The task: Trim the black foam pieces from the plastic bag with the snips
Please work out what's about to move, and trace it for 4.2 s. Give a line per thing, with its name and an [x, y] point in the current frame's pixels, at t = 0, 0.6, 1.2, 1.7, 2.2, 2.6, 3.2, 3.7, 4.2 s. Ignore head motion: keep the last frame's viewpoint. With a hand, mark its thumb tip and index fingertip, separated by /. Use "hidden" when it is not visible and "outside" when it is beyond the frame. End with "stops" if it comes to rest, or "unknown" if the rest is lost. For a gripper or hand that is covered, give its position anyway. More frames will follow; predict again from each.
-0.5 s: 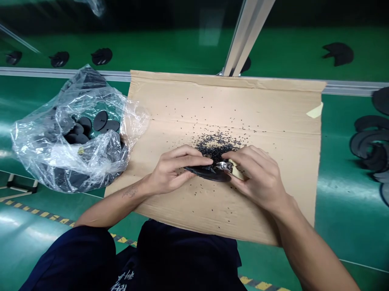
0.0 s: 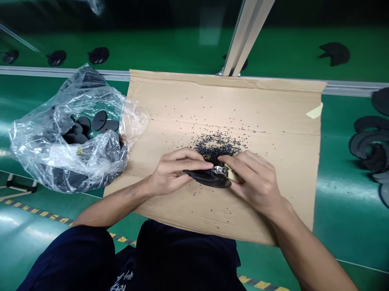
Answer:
metal snips with cream handles: [226, 172] [225, 174] [228, 166] [237, 158] [243, 169] [241, 167] [247, 161] [244, 163] [239, 164]
black foam disc with attached curved piece: [208, 176] [207, 177] [164, 51] [146, 53] stops
black foam crescent: [244, 64] [244, 64] [228, 61] [222, 60] [209, 125] [223, 160] [223, 167] [223, 164] [219, 165]
black foam disc: hidden hidden hidden hidden hidden hidden [185, 161] [206, 161] [203, 162]
left hand: [198, 167]/[216, 165] [202, 172]/[217, 166] [160, 54]/[165, 49] [223, 62]/[221, 63] [195, 125]/[194, 126] [117, 115]/[120, 123] [174, 157]/[187, 151] [207, 164]/[208, 147] [205, 163]/[209, 145]
right hand: [219, 169]/[219, 158] [223, 167]/[216, 160] [232, 162]/[230, 155] [252, 155]/[238, 137] [231, 165]/[235, 146] [219, 164]/[221, 161] [226, 162]/[223, 160] [220, 164]/[222, 162] [214, 164]/[222, 162]

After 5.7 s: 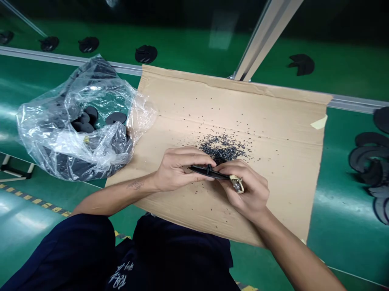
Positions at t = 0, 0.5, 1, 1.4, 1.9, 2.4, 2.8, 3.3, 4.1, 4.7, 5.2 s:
metal snips with cream handles: [236, 184] [235, 185] [235, 188] [236, 186] [240, 185] [233, 195] [242, 174] [231, 172] [230, 166] [223, 188] [237, 169]
black foam crescent: [219, 175] [218, 176] [217, 177] [217, 178] [216, 182] [212, 194] [214, 166] [217, 169] [214, 171] [217, 167] [224, 169]
black foam disc: [203, 170] [202, 171] [205, 172] [201, 175] [202, 186] [200, 198] [204, 166] [209, 169] [206, 171] [212, 167] [218, 169]
left hand: [215, 174]/[219, 165] [213, 175]/[217, 168] [214, 177]/[219, 170] [215, 186]/[215, 172] [212, 179]/[213, 177] [211, 193]/[209, 191] [213, 172]/[219, 159] [213, 175]/[223, 165] [209, 172]/[223, 163] [205, 163]/[217, 161] [202, 166]/[221, 160]
right hand: [218, 176]/[216, 175] [218, 177]/[217, 177] [217, 178]/[215, 179] [215, 178]/[215, 179] [212, 184]/[217, 176] [213, 192]/[216, 190] [222, 168]/[223, 164] [226, 166]/[223, 164] [234, 159]/[231, 163] [220, 172]/[216, 174] [239, 162]/[230, 157]

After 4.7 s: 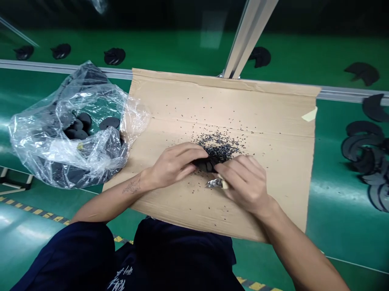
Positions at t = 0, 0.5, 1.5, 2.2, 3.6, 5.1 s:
metal snips with cream handles: [218, 184] [231, 165] [225, 171] [230, 157] [234, 187] [252, 166]
black foam crescent: [208, 164] [214, 165] [215, 172] [206, 122] [144, 33] [144, 33]
black foam disc: [203, 164] [208, 166] [209, 172] [202, 121] [144, 33] [144, 33]
black foam crescent: [261, 56] [261, 56] [261, 56] [261, 56] [220, 173] [233, 166]
left hand: [199, 161]/[210, 158] [196, 164]/[214, 157] [201, 172]/[217, 165] [184, 113]/[190, 120] [200, 152]/[203, 155] [98, 109]/[101, 101]
right hand: [215, 169]/[210, 172] [233, 158]/[224, 154] [223, 158]/[223, 160] [243, 154]/[235, 158] [227, 174]/[224, 162] [231, 156]/[238, 166]

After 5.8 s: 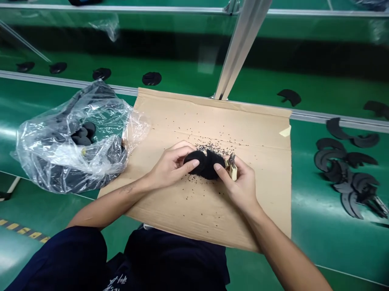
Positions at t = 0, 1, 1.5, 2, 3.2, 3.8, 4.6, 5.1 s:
metal snips with cream handles: [233, 168] [228, 171] [221, 174] [223, 175] [226, 179] [221, 188] [229, 172] [217, 173]
black foam crescent: [213, 165] [208, 168] [205, 173] [205, 174] [206, 169] [202, 174] [201, 165] [200, 171]
black foam disc: [195, 162] [196, 166] [195, 173] [195, 175] [195, 169] [193, 172] [189, 165] [195, 173]
left hand: [199, 160]/[198, 160] [199, 163]/[203, 158] [200, 172]/[208, 166] [201, 173]/[207, 168] [203, 172]/[204, 162] [199, 176]/[205, 163] [197, 168]/[205, 155] [199, 176]/[208, 167]
right hand: [213, 161]/[221, 167] [208, 167]/[213, 167] [202, 171]/[208, 168] [202, 171]/[207, 170] [208, 172]/[209, 171] [207, 177]/[205, 175] [209, 169]/[211, 167] [213, 168]/[210, 166]

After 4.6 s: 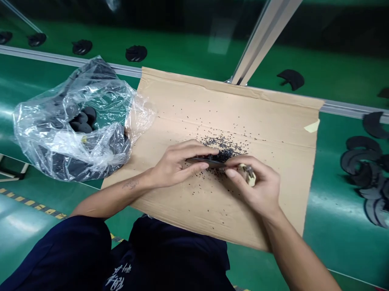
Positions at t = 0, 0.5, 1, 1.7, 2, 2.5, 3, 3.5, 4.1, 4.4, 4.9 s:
metal snips with cream handles: [248, 174] [230, 172] [229, 168] [244, 190] [232, 172] [231, 176] [238, 165] [227, 173] [234, 166] [307, 174] [261, 160]
black foam crescent: [215, 163] [213, 170] [211, 174] [217, 168] [217, 175] [217, 176] [192, 117] [191, 54] [160, 55] stops
black foam disc: [200, 161] [205, 170] [203, 174] [212, 167] [211, 174] [211, 175] [189, 117] [191, 54] [160, 55] stops
black foam crescent: [292, 78] [292, 78] [292, 78] [292, 78] [292, 78] [292, 78] [292, 78] [292, 78] [345, 72] hidden [257, 189]
left hand: [211, 166]/[221, 152] [211, 175]/[222, 166] [211, 177]/[222, 169] [199, 160]/[218, 160] [204, 168]/[222, 166] [210, 173]/[223, 169] [189, 106]/[197, 104] [208, 54]/[206, 56] [294, 73]/[292, 73] [282, 115]/[285, 117] [126, 121]/[122, 113]
right hand: [224, 168]/[226, 166] [226, 166]/[222, 163] [233, 161]/[228, 164] [221, 180]/[221, 179] [229, 163]/[225, 158] [228, 162]/[228, 159] [233, 158]/[239, 157] [232, 173]/[229, 165] [242, 168]/[235, 158] [278, 158]/[308, 142] [235, 155]/[241, 154]

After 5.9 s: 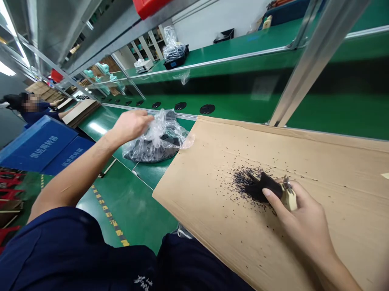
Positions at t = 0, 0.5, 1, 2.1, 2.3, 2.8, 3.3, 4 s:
metal snips with cream handles: [289, 196] [289, 195] [292, 199] [285, 202] [284, 202] [280, 207] [280, 216] [276, 215]
black foam crescent: [266, 188] [266, 187] [264, 191] [263, 198] [263, 198] [259, 200] [259, 207] [256, 209]
black foam disc: hidden [173, 142] [199, 142] [248, 187] [247, 187] [243, 190] [243, 192] [241, 197]
clear plastic bag of foam discs: [156, 138] [159, 147] stops
left hand: [148, 125]/[150, 126] [169, 139]/[167, 147] [198, 141]/[196, 136] [247, 186]/[248, 176] [247, 186]/[254, 177] [248, 194]/[261, 185] [250, 196]/[262, 188] [247, 196]/[254, 194]
right hand: [265, 186]/[270, 186] [263, 185]/[269, 182] [264, 185]/[269, 188] [258, 193]/[263, 192] [257, 192]/[263, 191] [257, 198]/[260, 195] [257, 204]/[257, 199] [256, 205]/[255, 201]

